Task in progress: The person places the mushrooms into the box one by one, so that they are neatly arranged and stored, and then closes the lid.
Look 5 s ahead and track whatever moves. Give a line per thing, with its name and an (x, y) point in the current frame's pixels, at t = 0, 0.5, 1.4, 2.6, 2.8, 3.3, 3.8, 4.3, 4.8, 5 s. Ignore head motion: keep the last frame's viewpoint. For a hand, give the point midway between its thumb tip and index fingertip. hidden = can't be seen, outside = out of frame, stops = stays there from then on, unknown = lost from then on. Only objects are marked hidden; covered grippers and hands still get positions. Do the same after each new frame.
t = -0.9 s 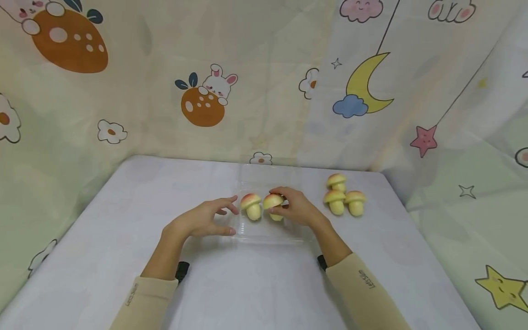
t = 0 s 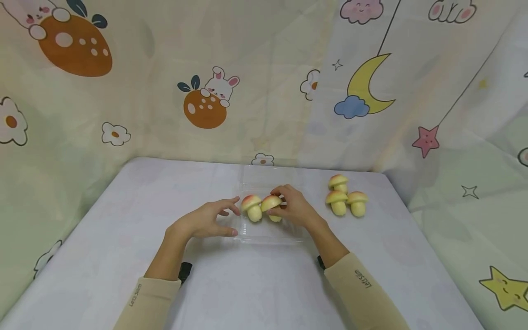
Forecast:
right hand: (271, 205) (270, 204) (280, 202) (324, 195) (329, 197) (342, 196) (349, 195) (355, 197) stops

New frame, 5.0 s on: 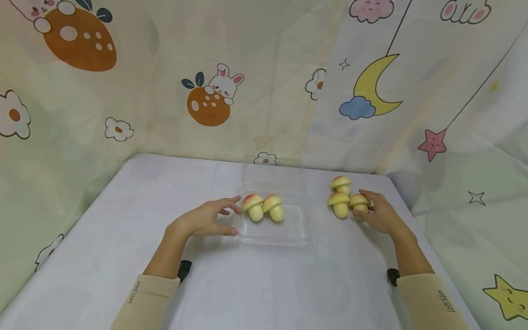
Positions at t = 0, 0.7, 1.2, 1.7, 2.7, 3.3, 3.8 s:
yellow toy mushroom with red-tinged cap: (359, 205) (361, 204) (365, 202) (360, 198) (339, 191) (317, 194) (302, 197)
right hand: (360, 202) (364, 202) (368, 199) (363, 195) (343, 190) (321, 193) (306, 198)

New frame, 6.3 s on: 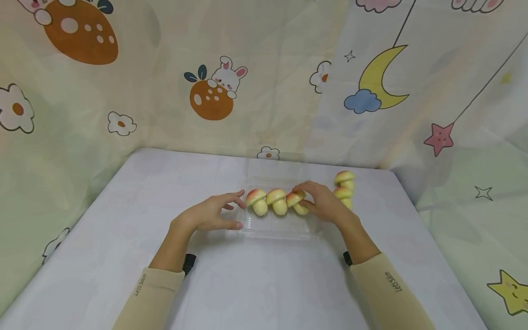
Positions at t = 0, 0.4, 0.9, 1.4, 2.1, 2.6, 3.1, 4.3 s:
right hand: (299, 198) (303, 195) (314, 190) (326, 187) (336, 188) (341, 192) stops

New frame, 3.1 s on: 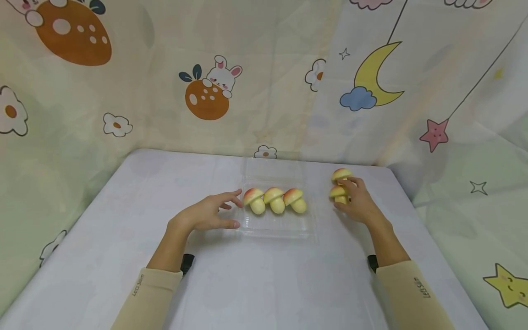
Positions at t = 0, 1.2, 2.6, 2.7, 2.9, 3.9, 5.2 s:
yellow toy mushroom with red-tinged cap: (339, 195) (338, 194) (330, 186) (328, 185) (325, 186) (301, 196) (280, 210)
right hand: (340, 193) (340, 191) (330, 186) (328, 185) (326, 185) (303, 196) (281, 212)

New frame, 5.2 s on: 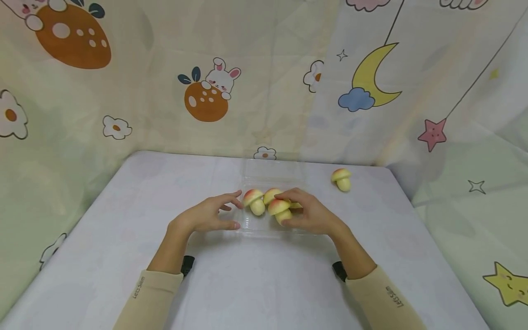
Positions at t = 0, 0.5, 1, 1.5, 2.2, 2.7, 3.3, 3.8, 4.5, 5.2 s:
yellow toy mushroom with red-tinged cap: (280, 211) (276, 216) (273, 216) (270, 217) stops
right hand: (280, 212) (275, 218) (272, 218) (269, 219) (270, 218) (276, 213) (285, 208) (295, 203) (310, 192) (322, 183)

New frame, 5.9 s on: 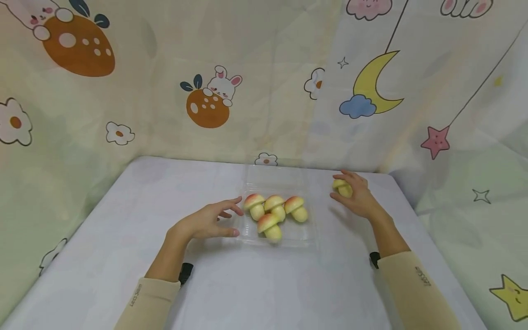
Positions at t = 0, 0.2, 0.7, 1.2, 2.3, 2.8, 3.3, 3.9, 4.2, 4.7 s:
yellow toy mushroom with red-tinged cap: (343, 187) (343, 187) (343, 187) (342, 186) (343, 195) (340, 195) (335, 194) (327, 194) (319, 195) (310, 203)

